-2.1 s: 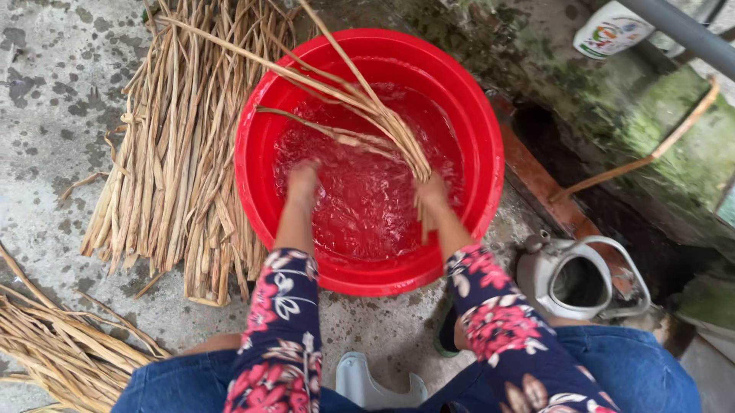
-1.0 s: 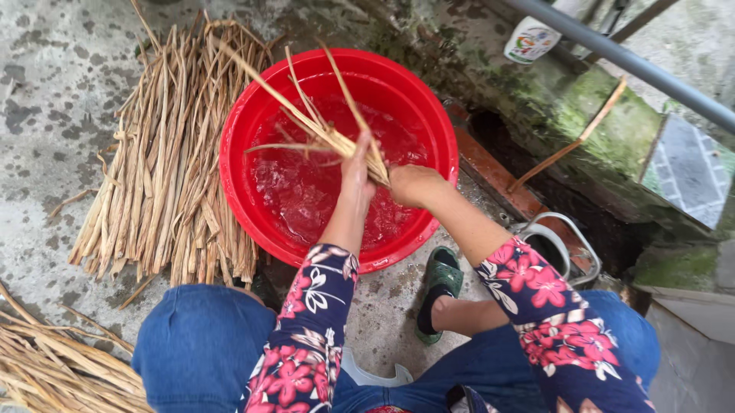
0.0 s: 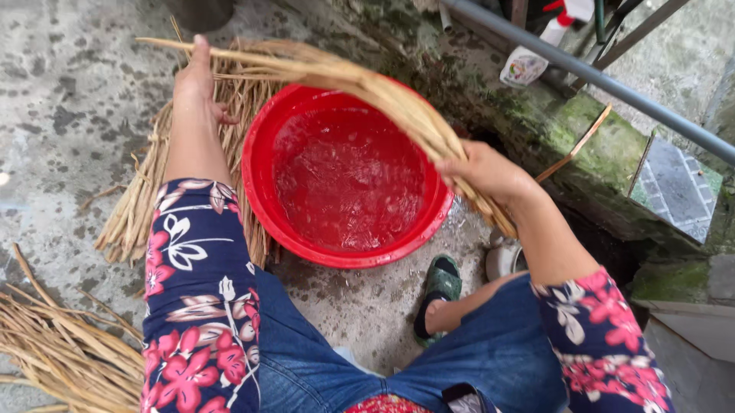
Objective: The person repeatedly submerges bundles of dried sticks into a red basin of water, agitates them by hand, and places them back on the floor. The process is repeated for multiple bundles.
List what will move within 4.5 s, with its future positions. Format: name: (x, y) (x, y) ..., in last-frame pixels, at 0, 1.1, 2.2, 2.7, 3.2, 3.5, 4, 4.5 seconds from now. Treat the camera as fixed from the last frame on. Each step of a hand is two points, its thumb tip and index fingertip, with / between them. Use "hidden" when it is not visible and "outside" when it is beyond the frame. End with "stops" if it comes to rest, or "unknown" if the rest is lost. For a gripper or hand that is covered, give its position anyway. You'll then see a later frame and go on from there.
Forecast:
bundle of dried tan stalks: (373, 92) (317, 70) outside (85, 370) (82, 376) (73, 364) stops
bundle of dried tan stalks: hidden hidden hidden hidden hidden hidden (179, 168) (187, 155)
left hand: (202, 37)/(201, 67) (384, 74)/(372, 71) outside (164, 395)/outside (173, 386)/outside (159, 317)/(118, 315) (214, 202)/(184, 186) (209, 198)/(159, 183)
right hand: (435, 166)/(433, 167) (452, 97)/(419, 91) (441, 97)/(438, 96) unknown

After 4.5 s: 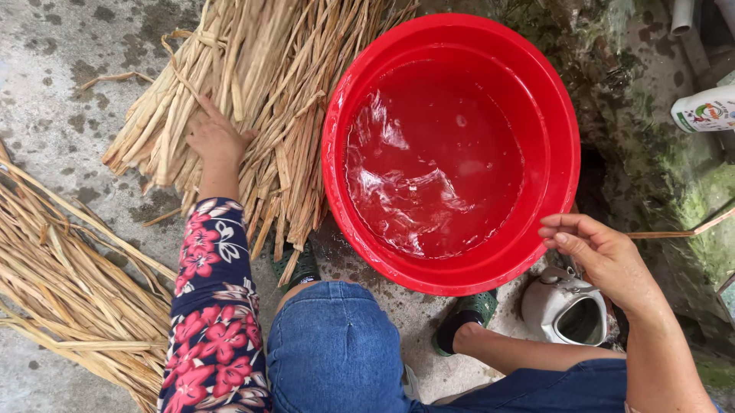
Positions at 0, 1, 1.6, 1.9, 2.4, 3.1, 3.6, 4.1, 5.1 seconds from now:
bundle of dried tan stalks: (243, 69) (167, 120) (660, 209) (596, 162) (580, 72) (633, 143) (473, 108) (453, 117) (420, 99)
left hand: (258, 134)/(198, 95) (209, 185)/(192, 128) (553, 328)/(561, 254) (534, 317)/(541, 259) (531, 237)/(532, 178) (516, 229)/(519, 191) (442, 202)/(426, 175) (440, 202)/(419, 206) (418, 117)/(441, 128)
right hand: (562, 235)/(546, 223) (603, 284)/(583, 260) (699, 213)/(585, 184) outside (638, 172)/(605, 158) (707, 116)/(728, 67) (443, 157)/(452, 142) (428, 172)/(428, 180) (422, 130)/(440, 114)

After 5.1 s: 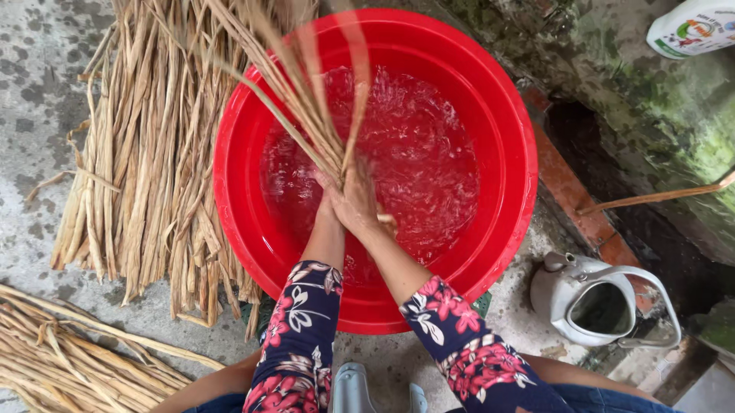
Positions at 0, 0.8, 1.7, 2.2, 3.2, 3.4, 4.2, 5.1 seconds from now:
bundle of dried tan stalks: (316, 126) (353, 135) (335, 139) (388, 147) (355, 133) (370, 143) (322, 146) (379, 160)
left hand: (326, 143)/(367, 140) (330, 151)/(352, 156) (346, 173)/(369, 168) (391, 180)/(387, 184) (369, 173)/(382, 177) (394, 187)/(376, 181) (343, 147)/(367, 145) (407, 169)/(386, 156)
right hand: (325, 161)/(346, 134) (387, 148)/(394, 148) (353, 194)/(357, 184) (428, 172)/(415, 180) (371, 178)/(374, 176) (393, 178)/(409, 174) (325, 170)/(349, 150) (390, 141)/(389, 142)

